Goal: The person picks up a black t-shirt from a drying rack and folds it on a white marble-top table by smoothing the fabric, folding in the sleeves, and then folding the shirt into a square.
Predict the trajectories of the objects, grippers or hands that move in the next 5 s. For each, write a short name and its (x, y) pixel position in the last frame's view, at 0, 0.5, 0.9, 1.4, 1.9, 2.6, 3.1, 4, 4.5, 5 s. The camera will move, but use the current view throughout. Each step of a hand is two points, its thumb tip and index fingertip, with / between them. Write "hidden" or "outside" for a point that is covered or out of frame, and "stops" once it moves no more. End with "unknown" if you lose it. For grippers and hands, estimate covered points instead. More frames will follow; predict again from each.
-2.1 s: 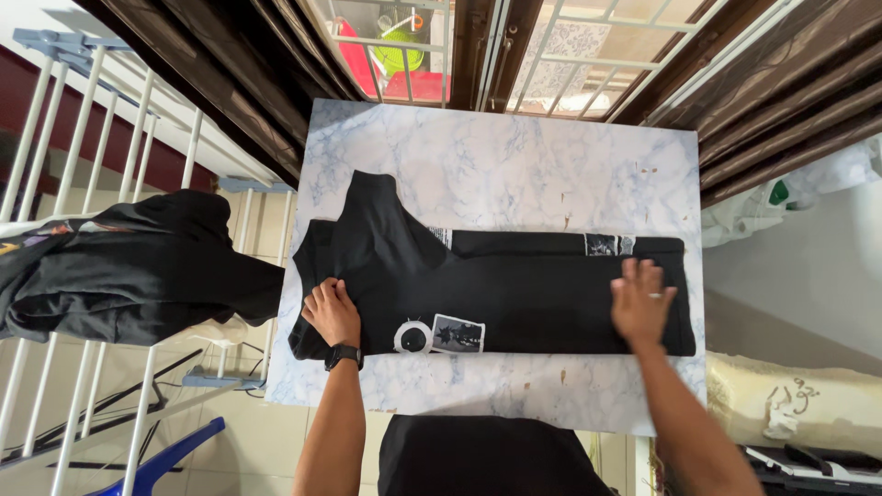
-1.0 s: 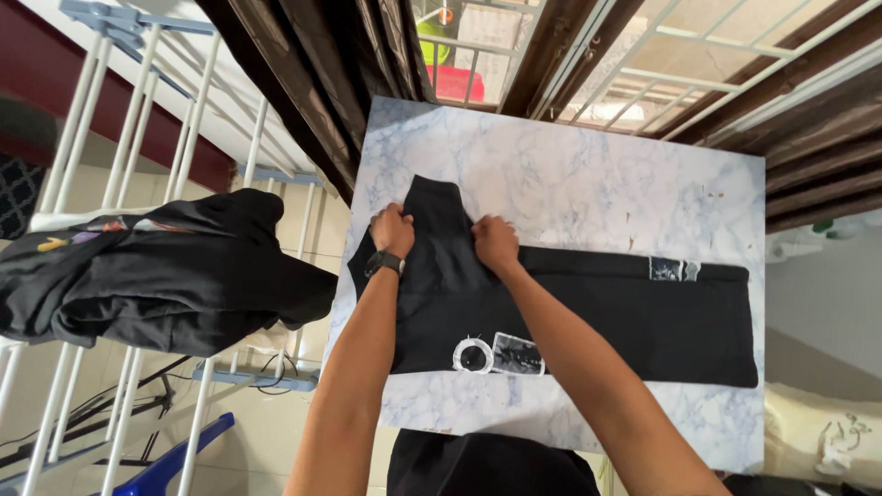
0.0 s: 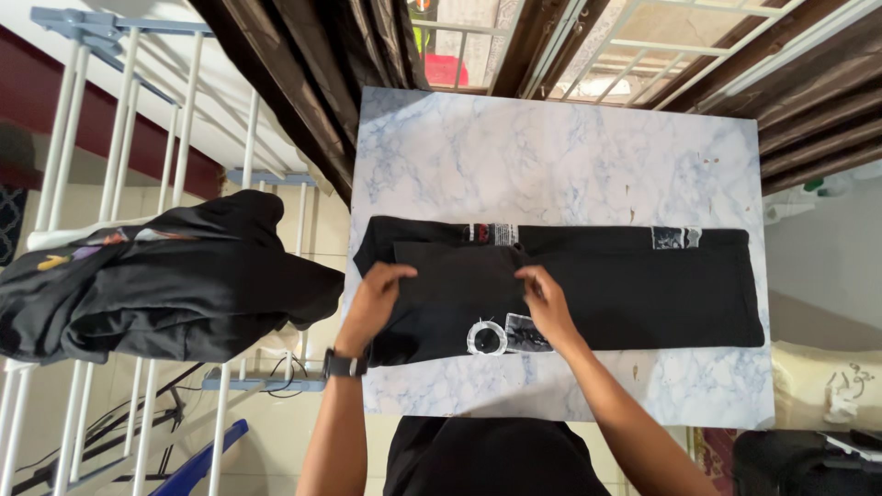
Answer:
left hand: (399, 286)/(410, 274) (412, 320)/(402, 307) (411, 336)/(393, 323) (389, 272)/(374, 260) (409, 328)/(390, 311) (386, 356)/(375, 355) (404, 341)/(401, 336) (461, 289)/(454, 262) (417, 276)/(401, 253) (502, 307)/(499, 281)
right hand: (523, 289)/(518, 278) (503, 311)/(516, 293) (518, 314)/(532, 300) (526, 262)/(532, 253) (507, 315)/(521, 300) (501, 335)/(522, 305) (496, 340)/(520, 307) (483, 310)/(491, 283) (490, 313)/(495, 286) (512, 310)/(514, 279)

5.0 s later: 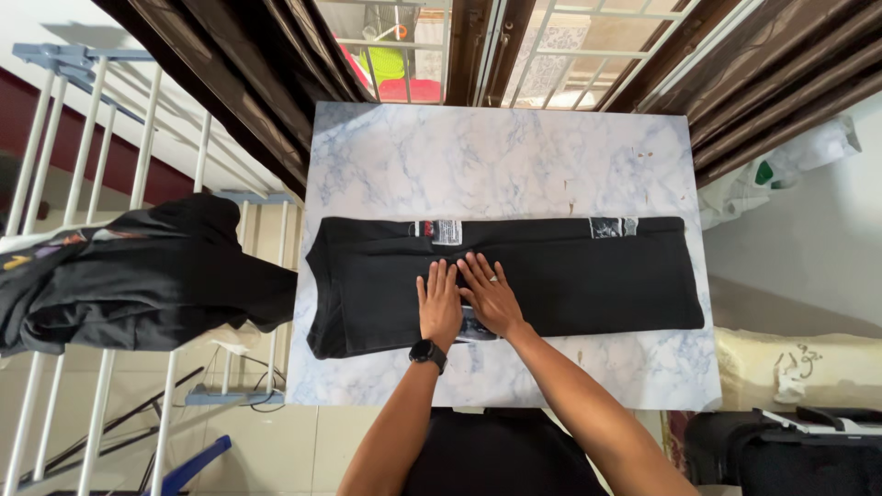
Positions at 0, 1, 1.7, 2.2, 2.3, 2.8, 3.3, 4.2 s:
black t-shirt with printed patches: (503, 278) (503, 278) (503, 278) (503, 278) (502, 282) (492, 285) (488, 284) (479, 284)
left hand: (456, 290)/(452, 265) (470, 285)/(459, 260) stops
right hand: (463, 291)/(463, 261) (570, 278)/(572, 252) (643, 269)/(662, 247) (662, 275)/(692, 271) (664, 275)/(693, 270) (659, 277)/(670, 273) (660, 276)/(671, 269) (620, 308)/(623, 290)

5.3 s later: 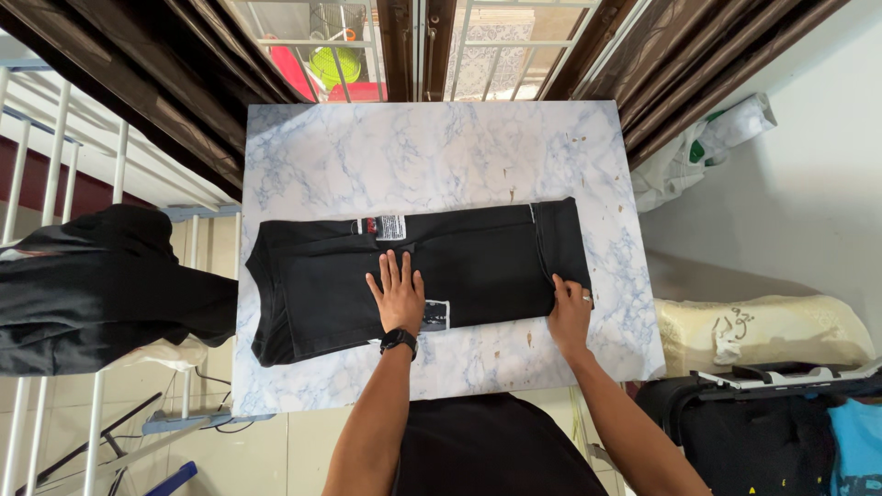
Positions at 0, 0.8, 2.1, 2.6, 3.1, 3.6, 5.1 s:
left hand: (417, 273)/(405, 253) (417, 273)/(405, 252) (418, 273)/(406, 253) (417, 268)/(405, 250) (548, 303)/(550, 296) (592, 274)/(592, 248) (559, 333)/(561, 303)
right hand: (558, 295)/(555, 276) (548, 297)/(544, 280) (550, 320)/(548, 303) (567, 317)/(576, 298) (559, 323)/(569, 299) (565, 318)/(574, 296) (588, 286)/(592, 276)

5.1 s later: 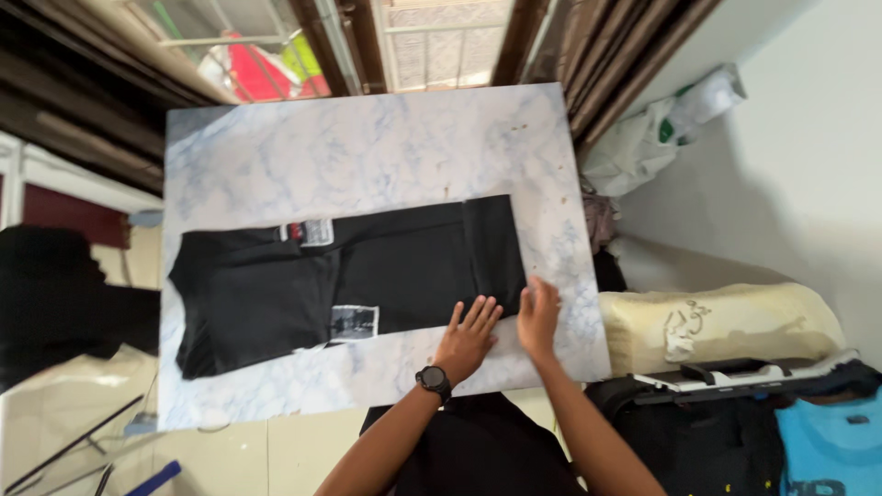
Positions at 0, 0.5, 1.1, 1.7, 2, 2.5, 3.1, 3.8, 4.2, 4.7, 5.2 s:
black t-shirt with printed patches: (353, 277) (360, 283) (464, 284) (404, 287) (400, 288) (387, 287) (390, 287) (380, 292) stops
left hand: (495, 340)/(498, 308) (416, 323)/(421, 311) (346, 322)/(351, 312) (393, 283)/(413, 282) (385, 272)/(394, 263) (328, 267)/(332, 256) (328, 263)/(326, 250) (357, 289)/(352, 264) (363, 299)/(357, 273) stops
right hand: (525, 290)/(532, 279) (515, 267)/(529, 270) (618, 253)/(635, 256) (398, 299)/(408, 295) (389, 345)/(389, 313) (340, 358)/(332, 336) (323, 366)/(320, 337) (361, 312)/(366, 288) (461, 296)/(484, 278) (395, 410)/(371, 363) (392, 341)/(391, 312)

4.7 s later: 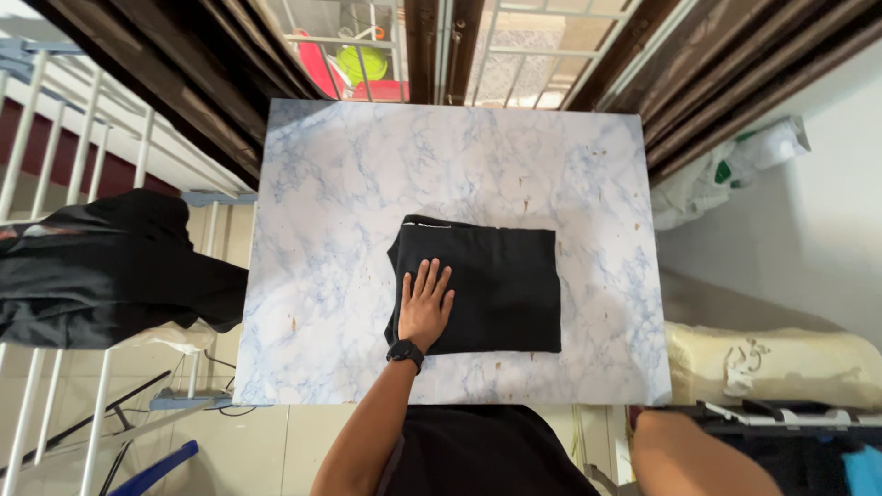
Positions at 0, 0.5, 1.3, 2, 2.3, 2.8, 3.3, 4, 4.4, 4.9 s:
left hand: (452, 291)/(447, 265) (452, 290)/(448, 265) (471, 295)/(466, 269) (473, 282)/(473, 254) (454, 256)/(448, 231) (452, 260)/(445, 235) (418, 310)/(409, 282) (445, 293)/(438, 267) (456, 280)/(449, 255) (461, 257)/(456, 232)
right hand: (586, 384)/(554, 339) (549, 324)/(540, 297) (478, 308)/(478, 279) (478, 283)/(481, 257) (499, 261)/(503, 235) (491, 274)/(501, 253) (527, 301)/(538, 275) (498, 291)/(502, 265) (497, 263)/(513, 242) (487, 257)/(493, 231)

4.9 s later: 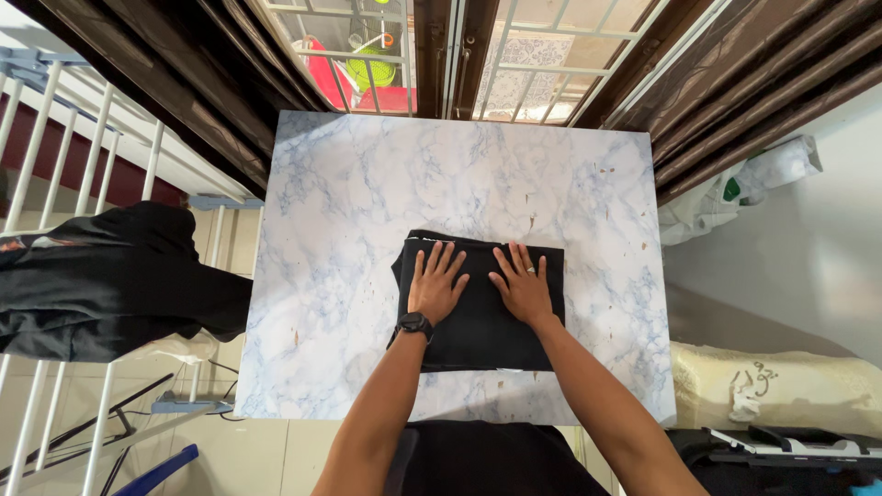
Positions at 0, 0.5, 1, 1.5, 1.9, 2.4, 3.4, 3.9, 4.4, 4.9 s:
black t-shirt with printed patches: (478, 303) (478, 303) (478, 303) (478, 303) (478, 303) (481, 307) (478, 258) (473, 271) (474, 288) (475, 317)
left hand: (466, 277)/(462, 251) (456, 272)/(443, 247) (467, 328)/(469, 300) (462, 323)/(453, 293) (453, 279)/(456, 255) (438, 256)/(430, 233) (420, 305)/(430, 290) (394, 306)/(382, 302) (401, 324)/(385, 318) (389, 289)/(382, 282)
right hand: (493, 276)/(499, 249) (532, 272)/(550, 254) (495, 321)/(498, 295) (498, 314)/(506, 291) (498, 285)/(500, 258) (534, 264)/(539, 247) (558, 312)/(555, 303) (551, 304)/(556, 298) (542, 333)/(551, 323) (482, 407)/(490, 414)

